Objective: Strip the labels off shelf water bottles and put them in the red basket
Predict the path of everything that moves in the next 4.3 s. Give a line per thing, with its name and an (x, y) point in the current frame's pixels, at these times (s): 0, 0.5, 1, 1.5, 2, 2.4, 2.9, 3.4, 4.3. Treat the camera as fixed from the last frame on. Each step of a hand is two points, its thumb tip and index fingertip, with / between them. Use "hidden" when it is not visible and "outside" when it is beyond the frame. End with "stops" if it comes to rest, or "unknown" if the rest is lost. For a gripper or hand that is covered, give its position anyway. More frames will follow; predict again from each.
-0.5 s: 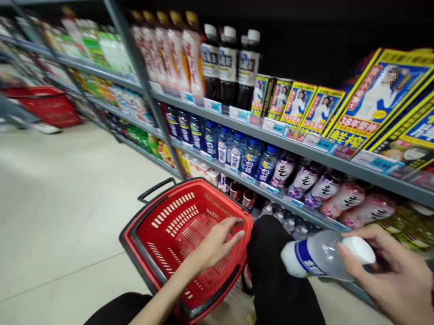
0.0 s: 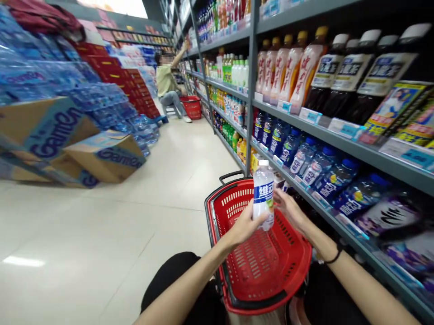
clear bottle with white cap and blue-white label: (264, 195) (281, 210) (273, 208) (270, 208) (274, 207) (281, 214) (265, 210) (269, 215) (276, 214)
left hand: (270, 213)/(269, 202) (276, 194)/(275, 188) (278, 206)/(269, 186) (268, 198)/(265, 184) (279, 208)/(267, 183) (278, 210)/(271, 189) (272, 198)/(264, 188) (273, 199)/(272, 191) (284, 230)/(282, 201)
right hand: (276, 189)/(267, 189) (284, 206)/(267, 218) (272, 222)/(271, 213) (277, 215)/(268, 214) (280, 213)/(272, 208) (287, 212)/(268, 229) (270, 223)/(271, 219) (266, 230)/(268, 225) (267, 233)/(269, 214)

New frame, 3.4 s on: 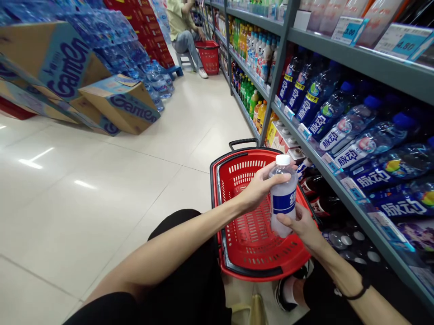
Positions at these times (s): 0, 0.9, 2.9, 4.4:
clear bottle with white cap and blue-white label: (283, 196) (291, 198) (285, 215) (279, 198)
left hand: (296, 179)/(294, 168) (303, 223)/(309, 184) (293, 197)/(293, 205) (286, 213)/(293, 191)
right hand: (275, 213)/(277, 206) (276, 216)/(281, 194) (263, 233)/(271, 203) (287, 215)/(289, 198)

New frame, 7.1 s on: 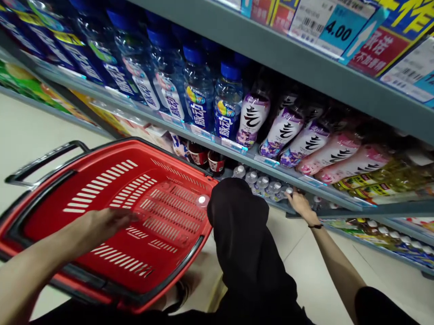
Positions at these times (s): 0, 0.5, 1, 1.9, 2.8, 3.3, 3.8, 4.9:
clear bottle with white cap and blue-white label: (285, 193) (290, 199) (279, 237) (61, 181) (130, 183) (118, 192) (119, 194) (127, 187)
left hand: (129, 214)/(132, 220) (114, 211)/(118, 214) unknown
right hand: (287, 193)/(291, 192) (293, 198)/(296, 200) (284, 235)/(293, 237) (67, 112)/(74, 133) (108, 167)/(129, 176) (93, 224)/(129, 183) (100, 227)/(92, 192) (95, 206)/(110, 181)

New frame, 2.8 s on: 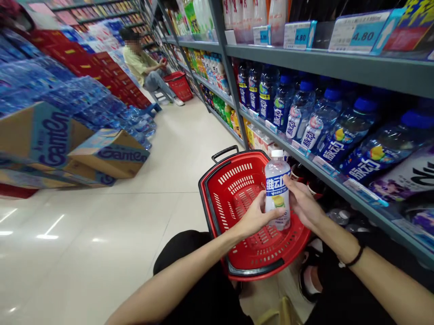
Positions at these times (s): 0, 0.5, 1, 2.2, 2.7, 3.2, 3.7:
clear bottle with white cap and blue-white label: (277, 190) (269, 192) (267, 193) (273, 190) (275, 197) (274, 191) (278, 197)
left hand: (287, 211)/(280, 194) (290, 225)/(282, 210) (275, 211)/(268, 194) (285, 224)/(276, 198) (278, 205)/(279, 205) (280, 210)/(275, 201) (268, 214)/(266, 197)
right hand: (281, 178)/(276, 184) (264, 209)/(278, 190) (266, 213)/(264, 188) (268, 199)/(269, 184) (285, 171)/(273, 179) (273, 180)/(271, 188) (279, 194)/(275, 192)

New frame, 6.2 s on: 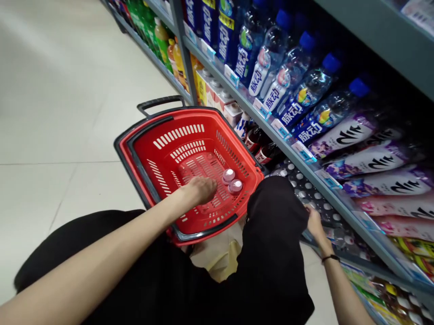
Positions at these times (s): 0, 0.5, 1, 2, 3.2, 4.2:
clear bottle with white cap and blue-white label: hidden hidden (317, 215) (381, 229) (238, 144) (254, 161)
left hand: (215, 189)/(211, 190) (213, 186)/(209, 187) (213, 187)/(211, 185) (250, 191)/(248, 183) (244, 180)/(227, 150) (242, 193)/(237, 171)

